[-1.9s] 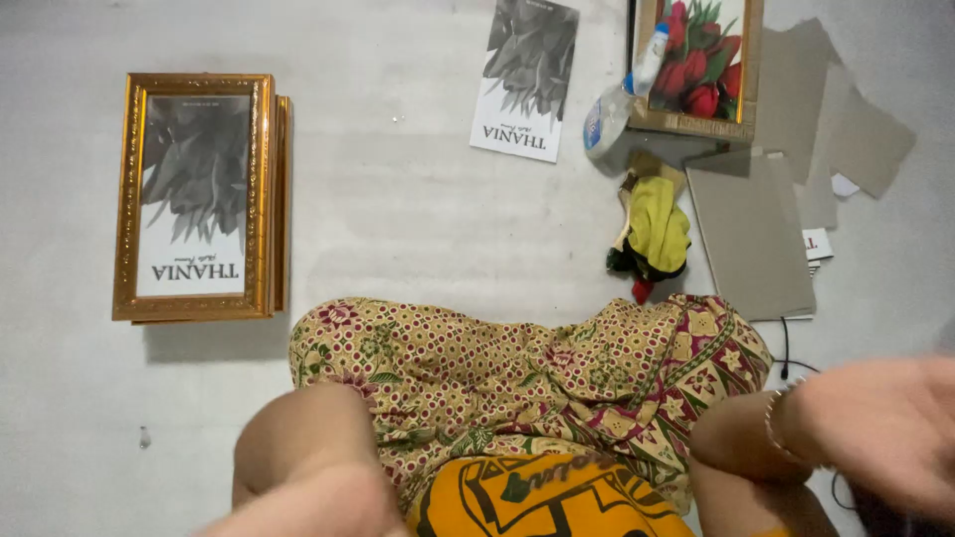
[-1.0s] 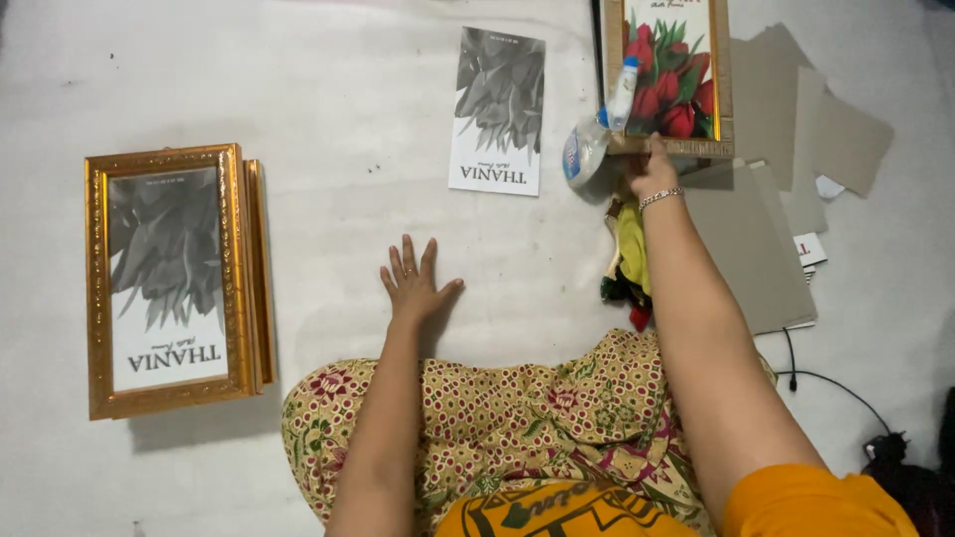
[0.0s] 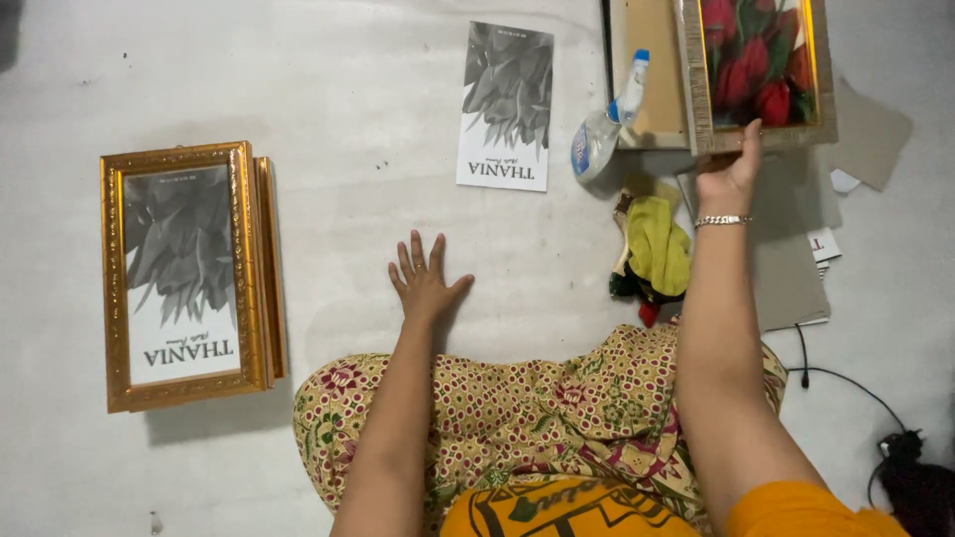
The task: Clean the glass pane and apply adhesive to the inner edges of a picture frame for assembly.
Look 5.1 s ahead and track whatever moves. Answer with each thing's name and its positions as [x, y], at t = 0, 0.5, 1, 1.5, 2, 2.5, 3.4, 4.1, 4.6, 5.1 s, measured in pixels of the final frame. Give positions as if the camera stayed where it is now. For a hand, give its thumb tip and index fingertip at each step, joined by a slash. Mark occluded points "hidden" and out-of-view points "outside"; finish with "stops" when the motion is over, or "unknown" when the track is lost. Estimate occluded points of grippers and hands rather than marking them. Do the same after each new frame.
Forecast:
gold picture frame with red tulip print: [754, 57] [600, 114] [494, 243] [502, 242] [495, 252] stops
glass cleaner spray bottle: [603, 133] [603, 133] [603, 133] [603, 133] [603, 133] [603, 133] [603, 133] [591, 134] [612, 241] [585, 254]
left hand: [472, 278]/[440, 237] [452, 272]/[420, 244] [413, 249]/[396, 242] [406, 247]/[394, 242] [410, 263]/[388, 253] [416, 278]/[379, 262] [413, 279]/[382, 259] [398, 265]/[375, 257] stops
right hand: [761, 118]/[741, 121] [716, 180]/[707, 173] [615, 220]/[622, 214] [579, 244]/[604, 227] [576, 254]/[591, 243] [581, 251]/[596, 236] [592, 242]/[595, 230] [590, 102]/[615, 90] [598, 164]/[591, 156] [546, 259]/[568, 248]

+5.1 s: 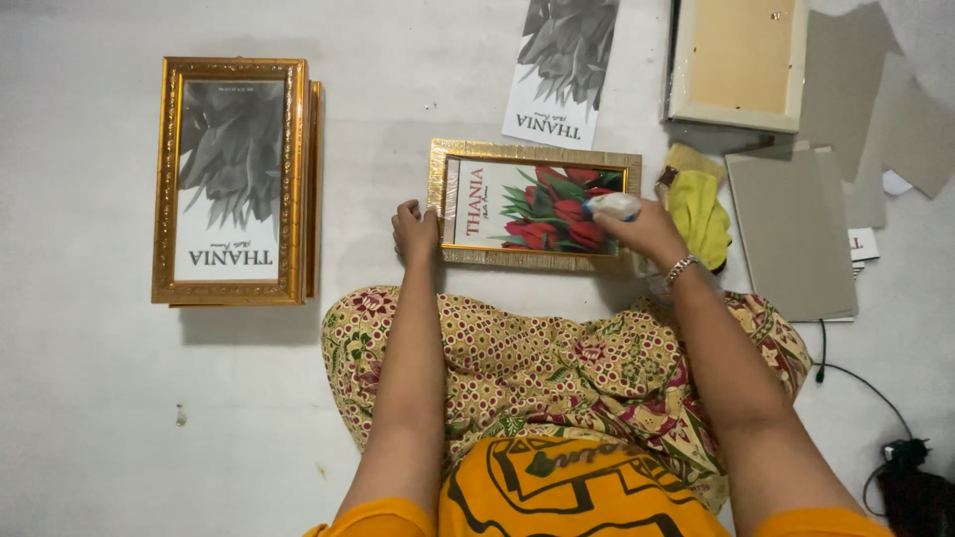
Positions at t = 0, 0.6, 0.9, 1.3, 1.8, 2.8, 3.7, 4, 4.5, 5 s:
glass cleaner spray bottle: [630, 221] [640, 110] [653, 90] stops
yellow and black cloth: [697, 219] [697, 219] [697, 219] [696, 220] [607, 212] [562, 195] [588, 176] [491, 169] [567, 171] [479, 175]
right hand: [589, 222]/[611, 216] [647, 74]/[679, 36] [665, 72]/[706, 33] [674, 236]/[699, 211] [611, 229]/[605, 195] [561, 210]/[566, 180] [588, 193]/[589, 171] [490, 191]/[490, 167] [568, 195]/[570, 172] [480, 199]/[478, 169]

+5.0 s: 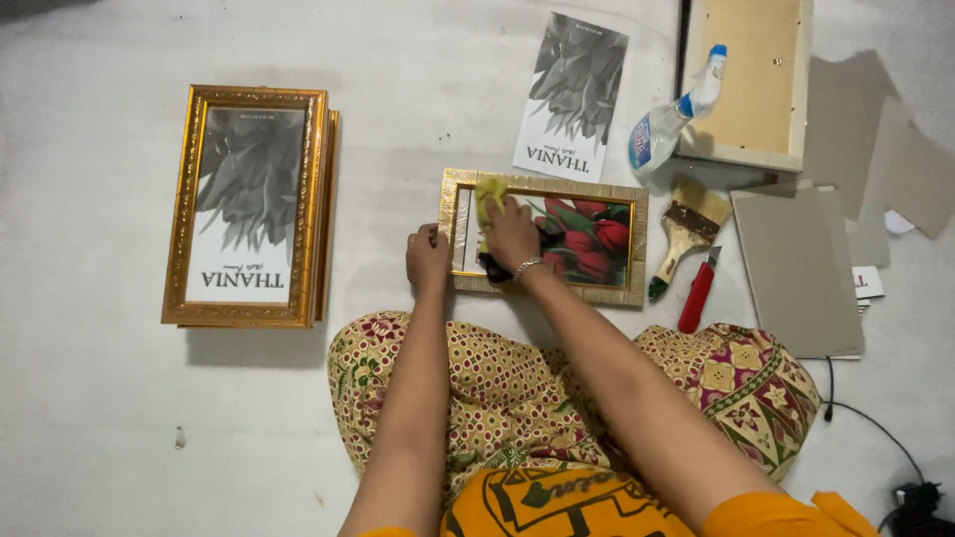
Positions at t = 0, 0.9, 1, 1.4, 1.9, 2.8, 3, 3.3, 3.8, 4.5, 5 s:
yellow and black cloth: [494, 209] [513, 228] [480, 234] [539, 263] [515, 263] [581, 234] [581, 203] [522, 265] [524, 200] [488, 194] [469, 251]
left hand: [442, 237]/[441, 231] [441, 225]/[440, 230] [438, 221]/[441, 231] stops
right hand: [489, 227]/[488, 198] [517, 248]/[504, 226] [490, 254]/[473, 235] [561, 278]/[541, 266] [529, 276]/[514, 265] [589, 243]/[581, 232] [590, 212]/[579, 192] [536, 277]/[519, 264] [535, 214]/[522, 189] [498, 205]/[485, 184] [476, 263]/[465, 247]

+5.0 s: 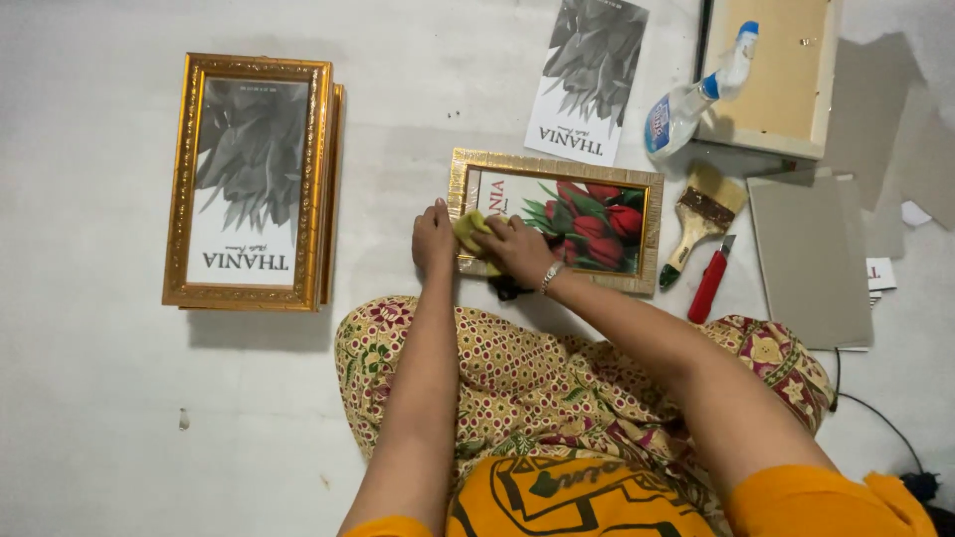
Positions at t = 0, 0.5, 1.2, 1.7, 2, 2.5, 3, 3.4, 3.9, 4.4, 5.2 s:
yellow and black cloth: [477, 237] [503, 189] [501, 202] [610, 216] [540, 223] [540, 247] [510, 251] [522, 251] [522, 238] [564, 207] [523, 176]
left hand: [444, 203]/[447, 218] [452, 222]/[446, 212] [443, 225]/[446, 211] [443, 226]/[446, 211] [442, 225]/[446, 212] [442, 225]/[447, 212] [442, 223]/[445, 213] stops
right hand: [484, 249]/[473, 233] [508, 198]/[499, 178] [503, 210]/[500, 181] [616, 233]/[611, 207] [546, 241]/[539, 210] [554, 251]/[539, 241] [522, 258]/[508, 244] [537, 255]/[520, 244] [533, 251]/[526, 233] [573, 221]/[560, 205] [531, 189]/[520, 167]

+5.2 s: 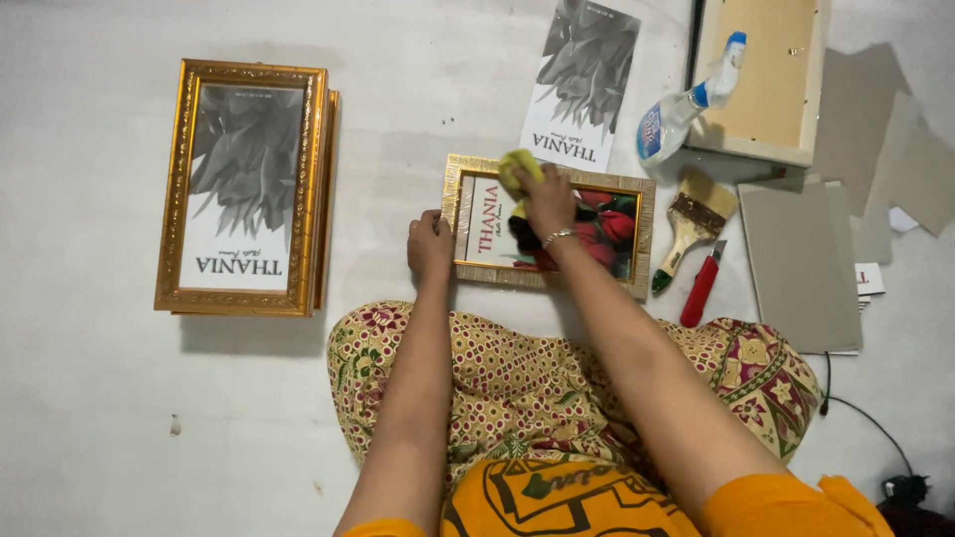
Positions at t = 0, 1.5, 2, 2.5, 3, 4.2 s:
yellow and black cloth: [519, 180] [542, 216] [511, 252] [514, 245] [558, 207] [604, 206]
right hand: [527, 194]/[517, 172] [539, 232]/[538, 205] [527, 263]/[508, 249] [522, 258]/[516, 242] [559, 222]/[556, 198] [595, 227]/[604, 195]

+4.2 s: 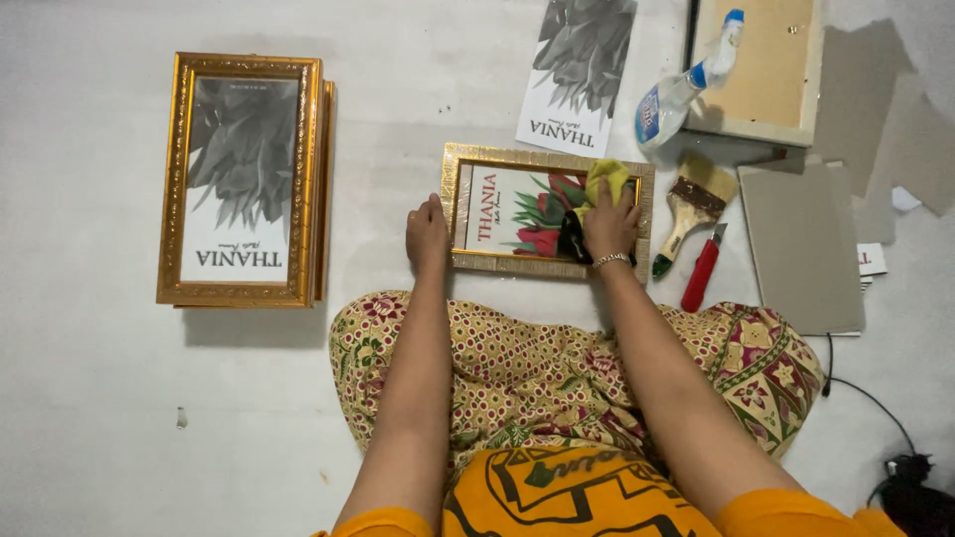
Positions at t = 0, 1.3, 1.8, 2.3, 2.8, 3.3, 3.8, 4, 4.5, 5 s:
yellow and black cloth: [603, 191] [472, 227] [581, 202] [493, 234] [491, 203] [489, 160] [579, 175] [609, 190] [483, 225] [589, 211]
left hand: [436, 197]/[441, 207] [437, 198]/[440, 207] [436, 200]/[439, 208] [438, 198]/[441, 207] [437, 197]/[440, 206] [434, 194]/[440, 205] [448, 208]/[433, 200] [454, 210]/[434, 203] [446, 202]/[439, 204] [444, 201]/[438, 202]
right hand: [594, 212]/[603, 180] [482, 247]/[464, 222] [594, 223]/[579, 198] [507, 248]/[488, 233] [500, 219]/[484, 197] [499, 175]/[485, 149] [581, 196]/[580, 165] [600, 206]/[608, 176] [493, 245]/[474, 217] [576, 226]/[588, 198]

